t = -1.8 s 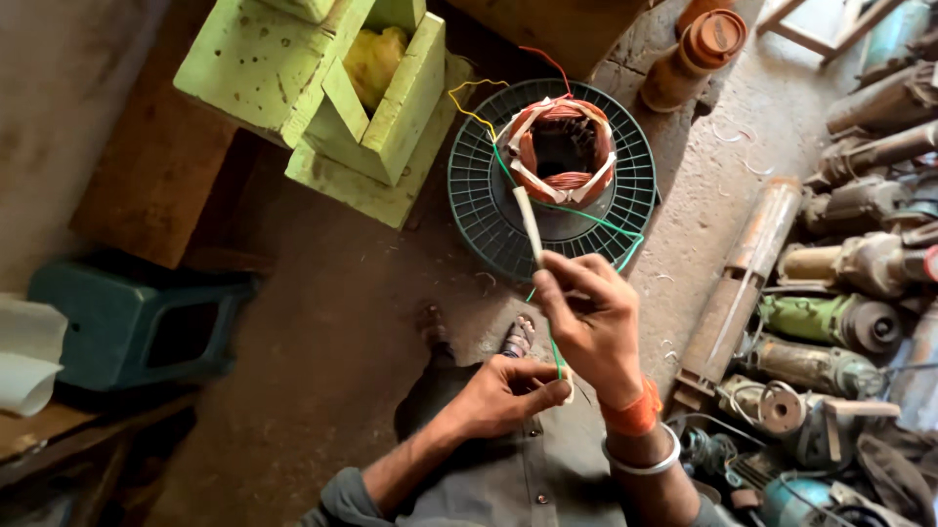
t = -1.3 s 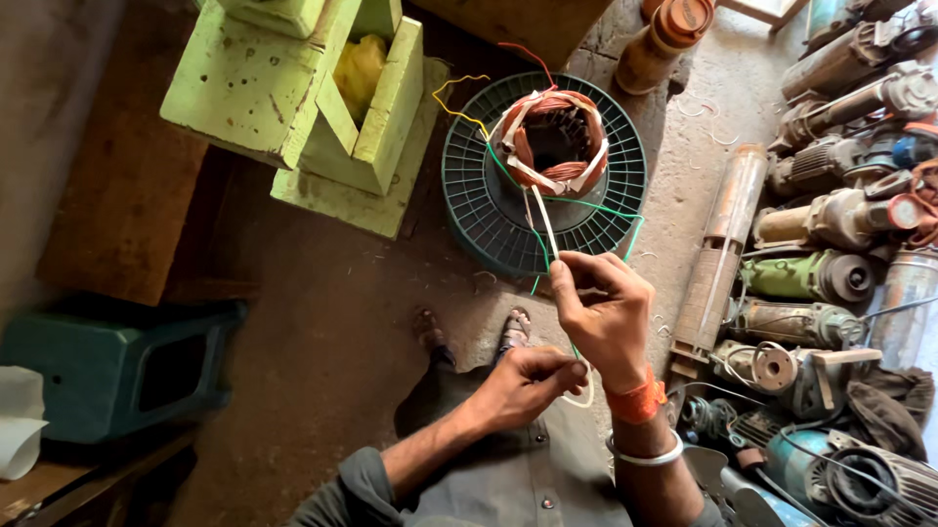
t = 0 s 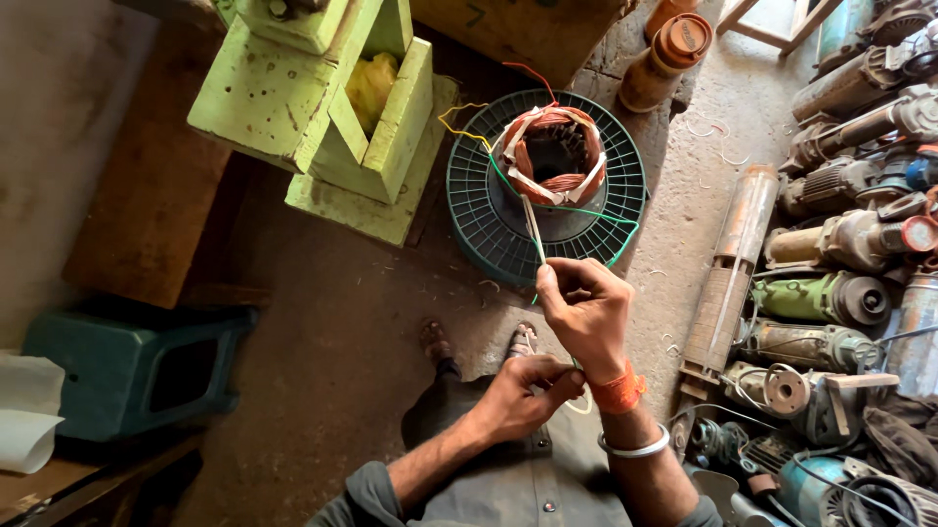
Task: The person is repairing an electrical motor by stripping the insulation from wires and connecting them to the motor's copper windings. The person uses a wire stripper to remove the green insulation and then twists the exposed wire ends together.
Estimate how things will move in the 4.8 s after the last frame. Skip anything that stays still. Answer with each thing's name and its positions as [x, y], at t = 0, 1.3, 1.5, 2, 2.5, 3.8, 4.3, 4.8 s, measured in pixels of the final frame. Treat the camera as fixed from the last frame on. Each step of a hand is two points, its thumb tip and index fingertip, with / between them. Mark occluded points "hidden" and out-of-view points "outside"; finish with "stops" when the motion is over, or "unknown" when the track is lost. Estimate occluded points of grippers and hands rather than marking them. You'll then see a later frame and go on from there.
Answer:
short white insulation sleeve: [544, 266] [554, 297] [549, 297] [546, 337] [524, 331] hidden hidden hidden
long white insulation tubing: hidden hidden hidden hidden hidden [399, 135] [418, 75] [406, 52]
metal scissors: hidden hidden hidden hidden hidden hidden [635, 214] [452, 346]
left hand: [579, 382]/[582, 382] [573, 373]/[578, 379] [571, 369]/[570, 381] [566, 369]/[562, 358] [584, 426]/[607, 390] [366, 325]/[378, 321] [374, 305]/[386, 306] [389, 296]/[393, 295]
right hand: [544, 266]/[546, 264] [585, 388]/[604, 362] [580, 383]/[593, 367] [614, 393]/[642, 376] [598, 407]/[601, 371] [689, 96]/[688, 95] [625, 214]/[640, 217] [508, 359]/[462, 325]

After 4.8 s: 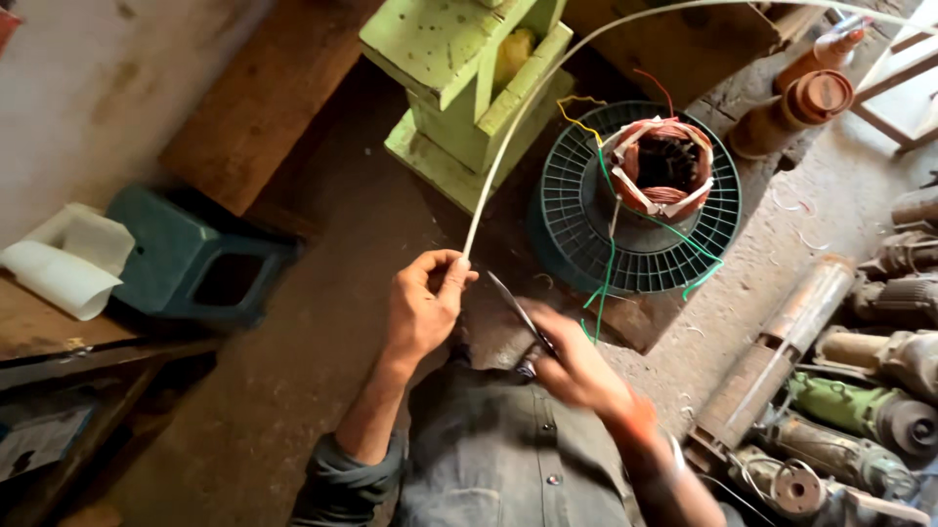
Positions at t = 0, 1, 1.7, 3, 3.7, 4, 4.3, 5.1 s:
long white insulation tubing: [564, 56] [517, 172] stops
metal scissors: [523, 319] [490, 298] [699, 305] [715, 294] hidden hidden hidden hidden
green lead wire: [604, 293] [604, 293] [604, 293] [608, 305] [612, 327] [608, 332] [619, 327] [608, 334]
cut white sleeve piece: hidden [361, 343] hidden [556, 375] [459, 419] [480, 395] [484, 394] [498, 378]
left hand: [464, 262]/[464, 263] [437, 266]/[434, 263] [574, 388]/[562, 342] [588, 370]/[582, 359] [521, 327]/[531, 331] [524, 392]/[519, 384] [529, 406]/[510, 404] [545, 397]/[534, 379]
right hand: [546, 361]/[515, 314] [478, 329]/[469, 319] [662, 311]/[682, 298] [561, 388]/[566, 377] [563, 392]/[563, 382] [561, 367]/[561, 358] [565, 355]/[565, 345] [553, 362]/[556, 350]

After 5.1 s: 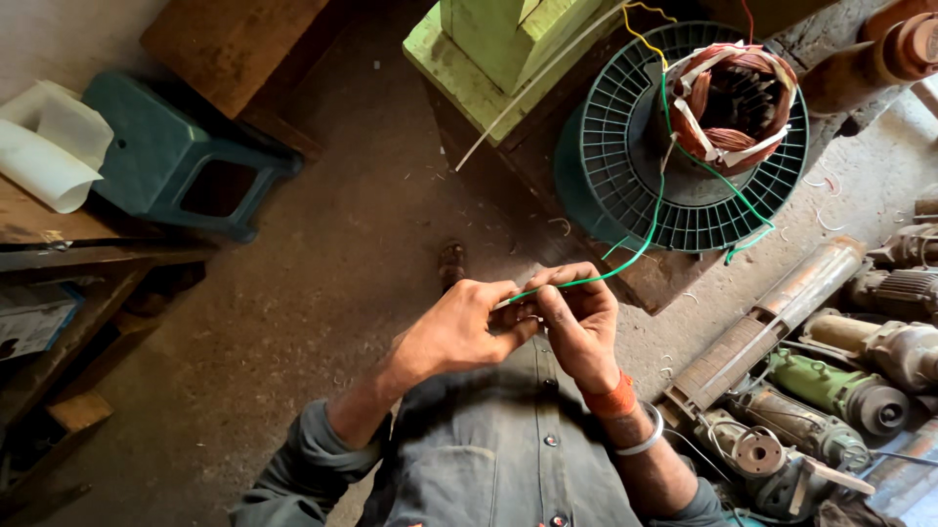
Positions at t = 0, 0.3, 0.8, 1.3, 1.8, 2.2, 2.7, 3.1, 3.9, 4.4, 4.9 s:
green lead wire: [616, 271] [618, 272] [625, 248] [641, 259] [628, 259] [623, 250] [630, 243] [636, 238] [616, 236] [631, 227] [644, 178]
cut white sleeve piece: [487, 300] [493, 294] [397, 295] [444, 298] [436, 313] [432, 313] [471, 310] [453, 293] [468, 273] [485, 276] [507, 258]
left hand: [533, 327]/[524, 309] [527, 314]/[510, 266] [508, 304]/[523, 280] [519, 285]/[518, 257] [523, 292]/[525, 266] [533, 292]/[536, 272] [566, 286]/[562, 276] [576, 271]/[573, 263] [585, 253]/[593, 238] [599, 250]/[617, 233] [610, 242]/[638, 211]
right hand: [548, 295]/[554, 283] [540, 290]/[541, 284] [546, 287]/[543, 288] [553, 284]/[544, 281] [539, 292]/[530, 288] [551, 280]/[539, 290] [585, 270]/[574, 277] [597, 249]/[581, 257] [634, 223]/[617, 228] [646, 216]/[631, 224] [654, 185]/[644, 194]

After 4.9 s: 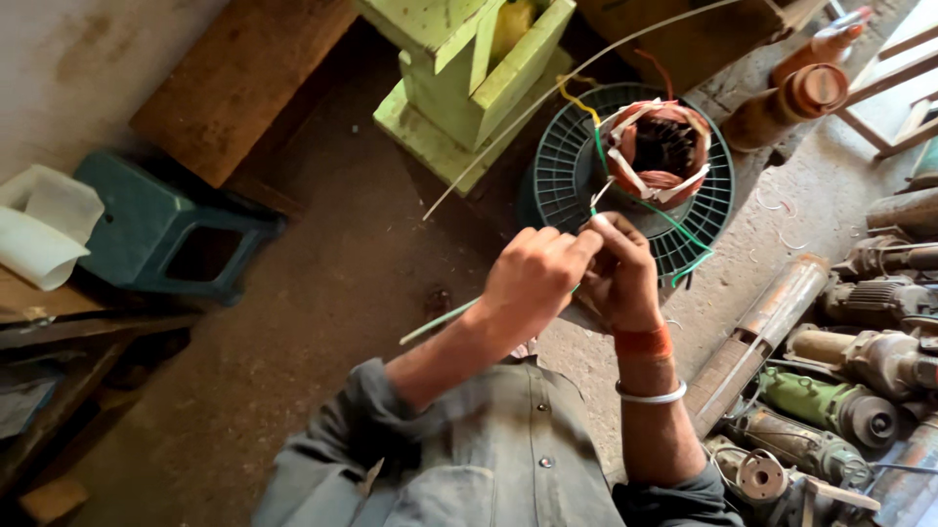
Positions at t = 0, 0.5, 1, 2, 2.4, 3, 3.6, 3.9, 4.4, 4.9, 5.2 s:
green lead wire: [591, 215] [586, 228] [543, 308] [612, 323] [602, 303] [591, 227] [591, 232] [589, 214] [592, 212] [563, 360] [571, 343]
cut white sleeve piece: [481, 300] [514, 304] [543, 308] [610, 316] [601, 300] [591, 227] [591, 232] [589, 214] [592, 212] [563, 355] [585, 301]
left hand: [572, 275]/[591, 244] [597, 241]/[589, 230] [599, 243]/[585, 235] [603, 222]/[587, 198] [582, 213]/[586, 221] [573, 201]/[594, 185] [560, 194]/[594, 198] [557, 198]/[588, 201] [565, 193]/[594, 194] [566, 257]/[574, 269] [583, 257]/[586, 282]
right hand: [604, 220]/[597, 229] [603, 232]/[590, 234] [506, 383]/[503, 379] [624, 420]/[628, 402] [603, 388]/[605, 357] [585, 244]/[602, 238] [580, 233]/[604, 228] [586, 214]/[602, 206] [584, 218]/[600, 211] [566, 452]/[574, 446] [560, 465]/[567, 455]

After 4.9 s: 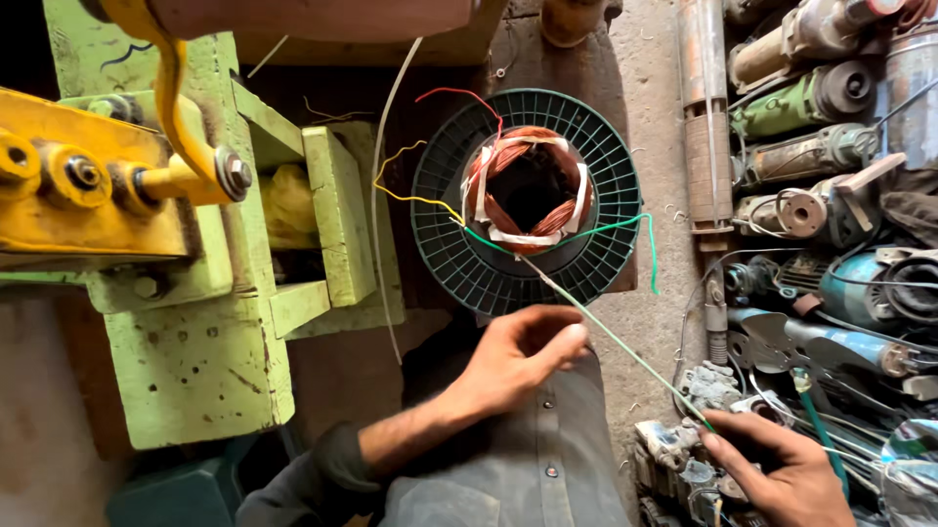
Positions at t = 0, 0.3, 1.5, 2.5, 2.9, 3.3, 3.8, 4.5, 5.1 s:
long white insulation tubing: [378, 146] [378, 146] [378, 146] [378, 146] [378, 146] [378, 146] [378, 146] [373, 137] [346, 128]
green lead wire: [630, 351] [635, 360] [634, 357] [637, 358] [634, 350] [629, 345] [592, 304] [618, 304] [618, 304]
cut white sleeve piece: [626, 347] [626, 351] [629, 348] [624, 345] [614, 332] [602, 325] [571, 291] [589, 288] [589, 288]
left hand: [575, 338]/[583, 321] [585, 316]/[603, 319] [547, 273]/[565, 280] [563, 296]/[584, 306] [544, 277]/[568, 290] [532, 279]/[554, 288] [431, 234]/[432, 232] [405, 331]/[386, 328] [499, 288]/[492, 268]
right hand: [709, 443]/[706, 420] [709, 444]/[704, 426] [711, 438]/[706, 421] [703, 426]/[703, 411] [709, 425]/[710, 411] [706, 418]/[707, 404] [626, 329]/[629, 292] [625, 248]/[614, 207] [639, 317]/[655, 294]

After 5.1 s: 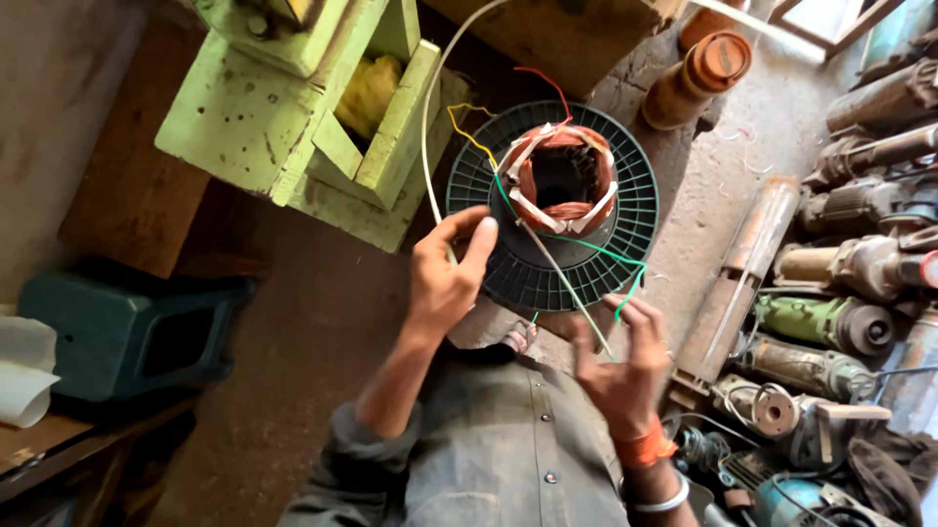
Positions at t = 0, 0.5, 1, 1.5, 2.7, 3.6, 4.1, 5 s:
long white insulation tubing: [443, 56] outside outside [418, 67] hidden hidden hidden hidden
green lead wire: [580, 306] [575, 294] [591, 263] [547, 279] stops
cut white sleeve piece: [566, 285] [563, 280] [569, 251] [532, 261] stops
bent green lead wire: [616, 256] [585, 271] [521, 274] [476, 248] [510, 263] [463, 192] [461, 192] [460, 235]
short white sleeve piece: hidden hidden hidden hidden hidden [397, 184] [402, 177] [513, 298]
left hand: [487, 225]/[491, 215] [496, 199]/[494, 198] [452, 188]/[451, 184] [382, 296]/[439, 305] [456, 162]/[462, 143] [424, 117]/[454, 142] [453, 142]/[467, 167] [458, 154]/[472, 171]
right hand: [588, 324]/[611, 304] [612, 353]/[620, 336] [622, 284]/[629, 261] [398, 285]/[401, 231] [604, 400]/[604, 397] [445, 196]/[460, 154] [452, 185]/[461, 147] [455, 290]/[466, 281]

